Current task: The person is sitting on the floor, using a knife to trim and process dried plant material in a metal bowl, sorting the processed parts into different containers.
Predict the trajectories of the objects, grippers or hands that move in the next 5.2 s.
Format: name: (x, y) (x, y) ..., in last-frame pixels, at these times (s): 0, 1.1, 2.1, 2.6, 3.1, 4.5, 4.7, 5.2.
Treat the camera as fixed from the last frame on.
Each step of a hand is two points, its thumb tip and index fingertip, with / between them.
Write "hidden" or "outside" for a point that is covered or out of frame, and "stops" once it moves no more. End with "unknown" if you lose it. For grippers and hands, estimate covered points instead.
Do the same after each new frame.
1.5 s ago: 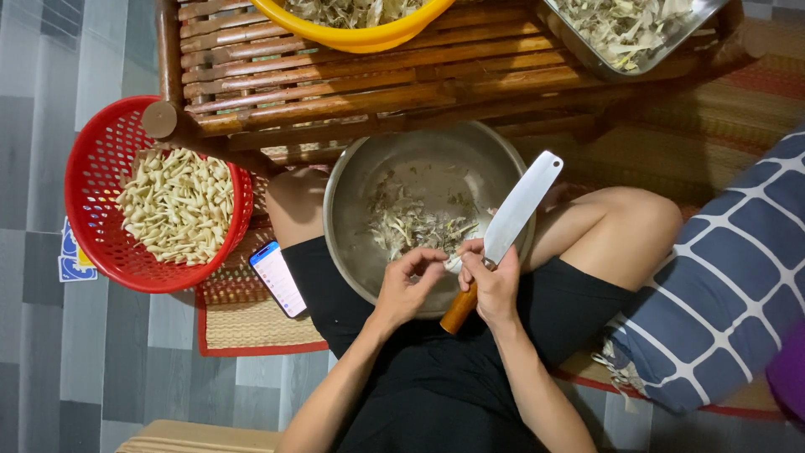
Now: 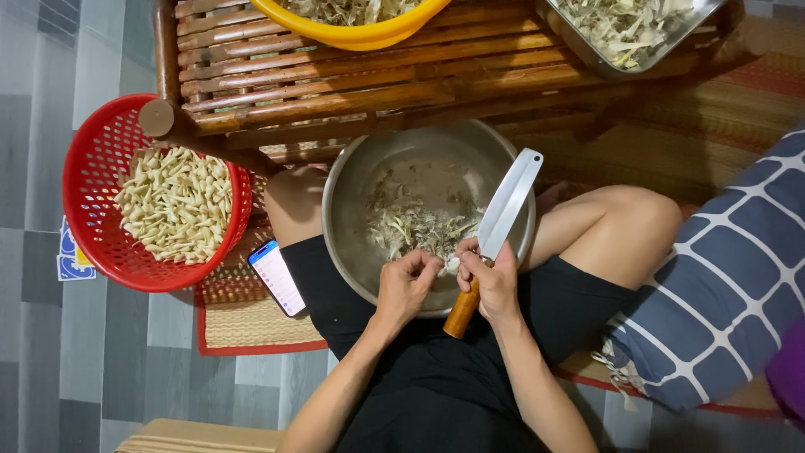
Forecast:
cleaver knife with wooden handle: (492, 240) (473, 243) (486, 239) (479, 242) (463, 247) (470, 243) stops
small pale scallion bulb: (452, 264) (440, 275) (449, 274) (441, 268) (433, 264) (441, 261) (441, 263) (440, 268)
left hand: (435, 264)/(441, 268) (444, 286)/(441, 278) (440, 281)/(447, 266) (438, 273)/(442, 261) (434, 268)/(434, 257) (432, 260)/(436, 252) (435, 265)/(437, 256) (434, 270)/(439, 263)
right hand: (460, 252)/(477, 241) (445, 267)/(456, 257) (456, 258)/(466, 250) (449, 267)/(455, 256) (440, 269)/(449, 252) (450, 262)/(461, 234) (446, 263)/(461, 235) (445, 266)/(459, 238)

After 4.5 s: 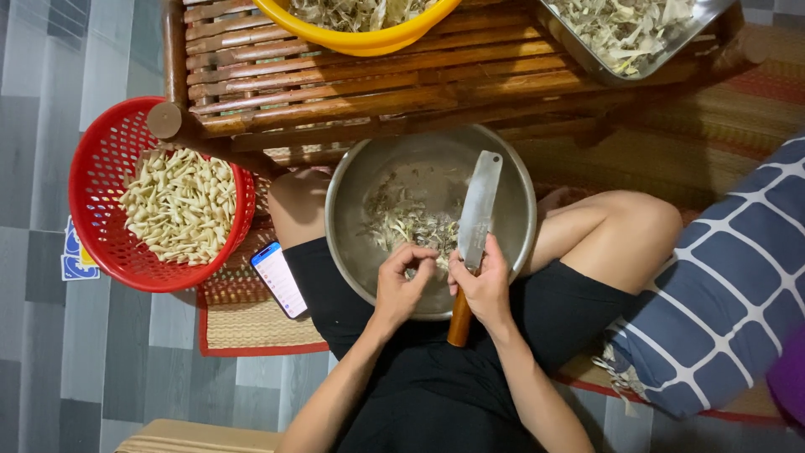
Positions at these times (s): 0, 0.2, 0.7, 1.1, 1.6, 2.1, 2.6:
left hand: (433, 262)/(438, 255) (437, 267)/(439, 259) (435, 272)/(440, 265) (433, 271)/(437, 262) (439, 273)/(443, 263) (437, 279)/(444, 270) (432, 265)/(432, 269)

